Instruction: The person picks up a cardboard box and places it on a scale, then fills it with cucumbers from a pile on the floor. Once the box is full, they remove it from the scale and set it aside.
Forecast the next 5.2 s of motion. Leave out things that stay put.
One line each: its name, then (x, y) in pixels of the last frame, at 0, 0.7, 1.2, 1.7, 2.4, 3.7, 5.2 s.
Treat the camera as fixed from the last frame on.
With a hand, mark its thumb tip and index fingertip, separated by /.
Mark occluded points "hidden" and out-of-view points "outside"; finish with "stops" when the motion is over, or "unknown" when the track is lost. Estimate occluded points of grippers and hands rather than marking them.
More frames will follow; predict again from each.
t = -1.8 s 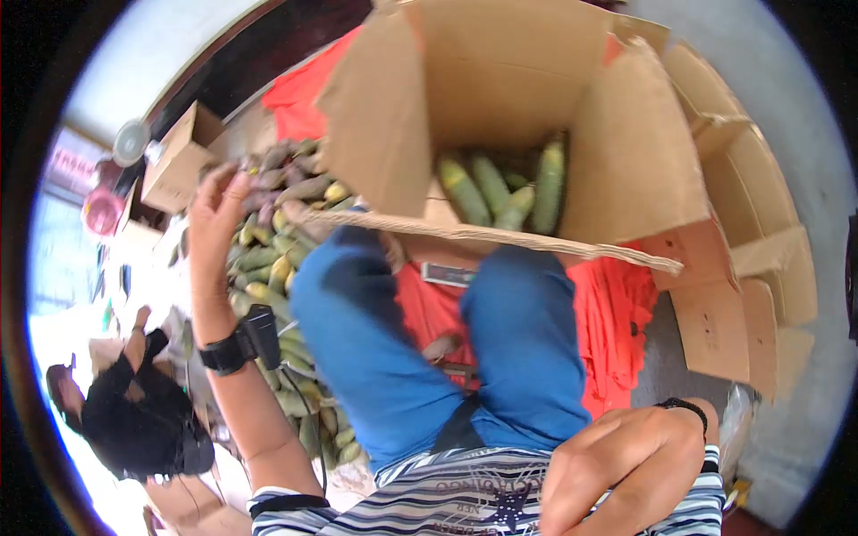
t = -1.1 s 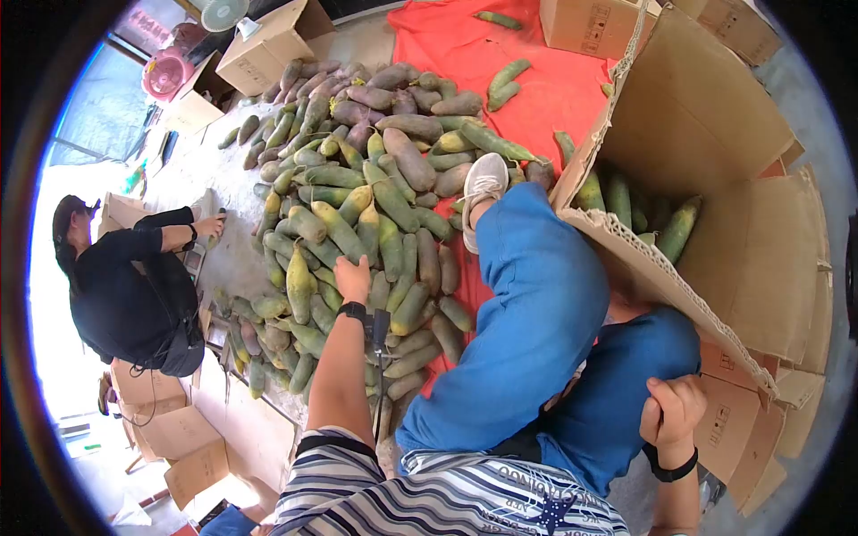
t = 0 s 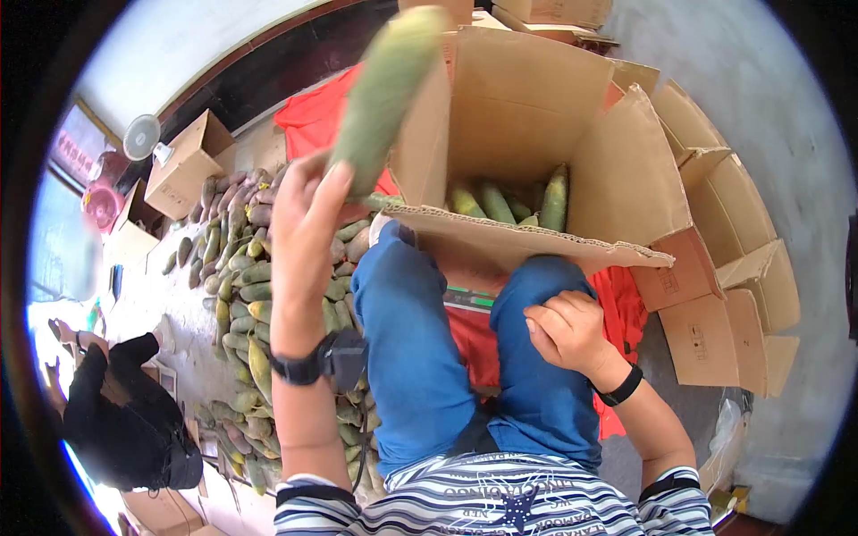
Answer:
open cardboard box: (523, 167) (523, 167) (523, 167) (523, 167) (523, 167) (508, 175) (417, 174)
long yellow-tipped cucumber: (385, 96) (508, 210) stops
yellow-tipped green cucumber: hidden hidden (275, 318) (304, 302) (527, 161) (430, 199) (430, 199)
left hand: (336, 169)/(342, 159) (301, 333)/(283, 332) (271, 304)/(251, 322) (310, 316)/(296, 292) (454, 109)/(420, 57) (410, 107)/(389, 105) unknown
right hand: (529, 325)/(532, 317) (539, 316)/(533, 308) (539, 320)/(535, 312) (533, 322)/(530, 307) (573, 325)/(575, 317) (576, 329)/(559, 288) (419, 249)/(390, 286)

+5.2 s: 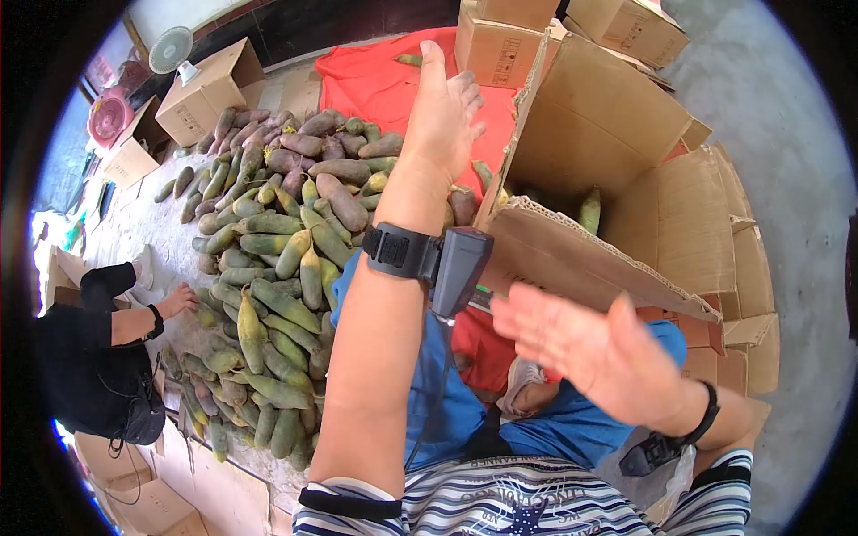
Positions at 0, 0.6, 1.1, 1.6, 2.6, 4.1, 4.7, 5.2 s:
open cardboard box: (610, 194) (632, 207) (616, 193) (655, 214) (646, 504) (638, 478) stops
right hand: (619, 281)/(512, 296) (753, 238)/(753, 228) (724, 213)/(729, 224) (733, 268)/(722, 267) (719, 509)/(723, 514) (605, 336)/(606, 335) (651, 316)/(654, 312) (622, 255)/(622, 252)

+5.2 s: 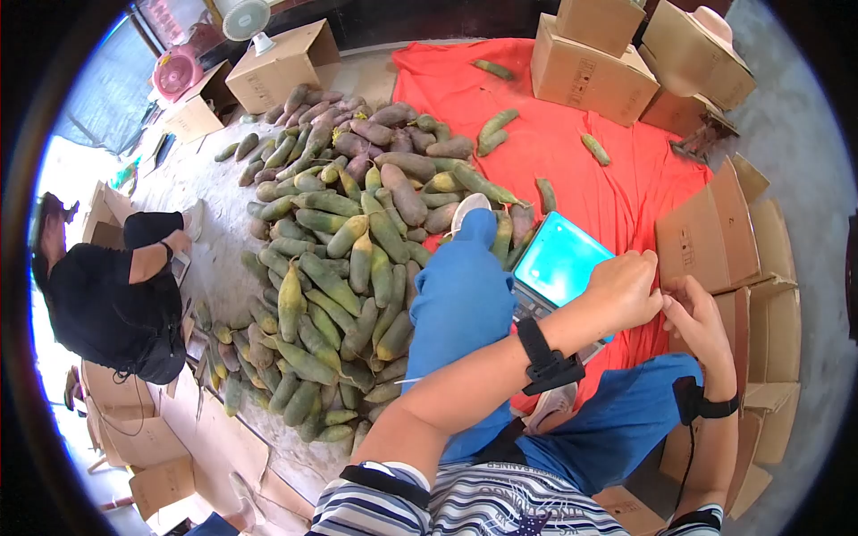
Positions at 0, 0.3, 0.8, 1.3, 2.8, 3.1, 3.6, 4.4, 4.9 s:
open cardboard box: (753, 335) (753, 335) (753, 335) (753, 335) (746, 350) (752, 358) (744, 314) (668, 233) (665, 254)
left hand: (656, 294)/(640, 277) (641, 303)/(631, 277) (540, 144)/(559, 144) (589, 175)/(602, 179) (651, 232)/(648, 227) (663, 243)/(659, 241) (652, 201)/(649, 214) (542, 158)/(566, 169) (550, 151)/(566, 151)
right hand: (665, 296)/(666, 293) (666, 317)/(668, 306) (730, 372)/(731, 367) (750, 395)/(760, 391) (777, 375)/(777, 381) (811, 408)/(808, 417) (785, 408)/(792, 409) (680, 352)/(695, 359) outside

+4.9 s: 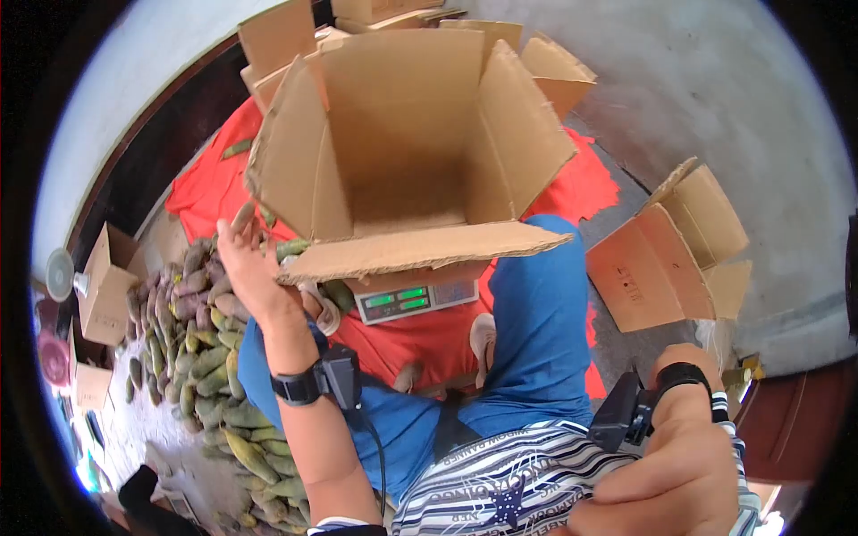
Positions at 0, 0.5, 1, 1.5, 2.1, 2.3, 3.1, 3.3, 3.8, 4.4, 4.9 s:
cardboard box marked 2: (666, 257) (666, 257) (668, 227) (587, 124) (595, 115) (608, 124) (580, 140) stops
yellow-tipped green cucumber: hidden hidden hidden hidden hidden hidden hidden hidden (224, 460) (224, 460) (256, 431)
left hand: (215, 229)/(240, 207) (191, 249)/(217, 222) (199, 251)/(218, 231) (209, 236)/(228, 228) (213, 237)/(234, 231) (213, 236)/(238, 216) (230, 219)/(255, 205) (231, 219)/(258, 207) (213, 224)/(234, 215) (269, 431)/(260, 427) (279, 448)/(266, 439)
right hand: outside (682, 246)/(696, 228) (702, 212)/(704, 218) (576, 119)/(587, 128) (594, 124)/(593, 119) (604, 173)/(594, 161) (581, 170)/(589, 161) (584, 158)/(589, 148) (564, 232)/(554, 184) (544, 220)/(539, 208) (536, 247)/(532, 225)

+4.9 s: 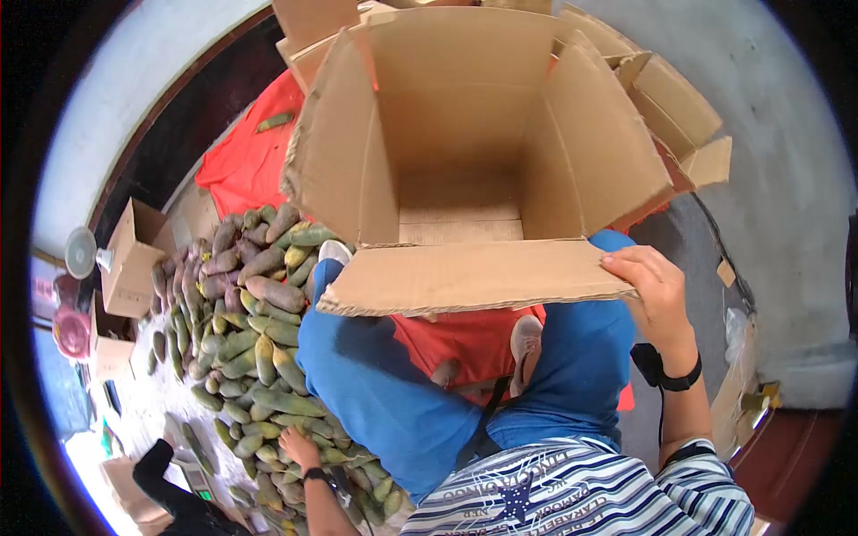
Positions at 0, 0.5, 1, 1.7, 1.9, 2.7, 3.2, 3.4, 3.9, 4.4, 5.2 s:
open cardboard box: (463, 174) (467, 179) (470, 170) (445, 171) (430, 167) (429, 176) (427, 182) (433, 173) (439, 179) (461, 175) (457, 176)
open cardboard box: hidden hidden hidden (782, 286) (782, 286) (782, 286) (738, 281) (729, 280) (716, 241) stops
yellow-tipped green cucumber: (288, 435) (221, 396) (389, 188) (442, 216) stops
left hand: (305, 437)/(293, 428) (216, 411)/(201, 411) (420, 220)/(402, 157) (414, 360)/(398, 305) (384, 351)/(373, 301) (381, 335)/(340, 298) (389, 341)/(342, 302) (392, 341)/(348, 302) (395, 339)/(355, 304) (405, 341)/(366, 314) (288, 381)/(270, 384)
right hand: (614, 283)/(614, 260) (611, 305)/(609, 285) (621, 318)/(620, 300) (628, 301)/(635, 277) (717, 273)/(738, 254) (754, 270)/(744, 287) (742, 233)/(736, 241) (757, 231)/(750, 235) (719, 143)/(722, 136) (608, 336)/(612, 285) (567, 309)/(536, 287)

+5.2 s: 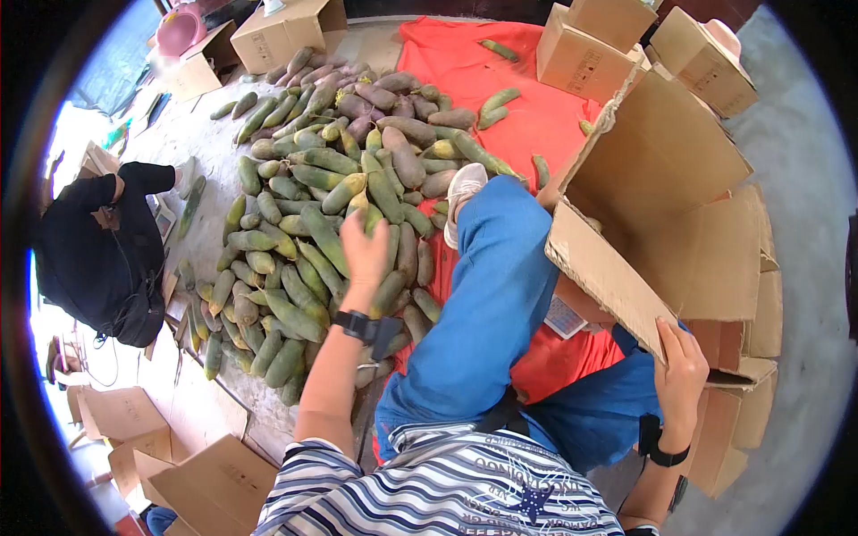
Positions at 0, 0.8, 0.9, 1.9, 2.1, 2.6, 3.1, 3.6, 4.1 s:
open cardboard box: (650, 221) (656, 211) (661, 217) (697, 251) (688, 248) (675, 250) (662, 240) (647, 236) (645, 234)
dark green cucumber: hidden (336, 286) (340, 284) (622, 252) stops
left hand: (384, 223)/(361, 211) (347, 249)/(348, 260) (354, 244)/(360, 254) (570, 234)/(565, 210) (561, 250)/(556, 229) (569, 264)/(566, 238) (567, 262)/(562, 234) (425, 201)/(412, 196) (384, 242)/(369, 240)
right hand: (666, 351)/(665, 323) (662, 343)/(668, 321) (661, 346)/(669, 324) (664, 363)/(674, 344) (664, 358)/(672, 338) (665, 359)/(671, 333) (664, 357)/(670, 327) stops

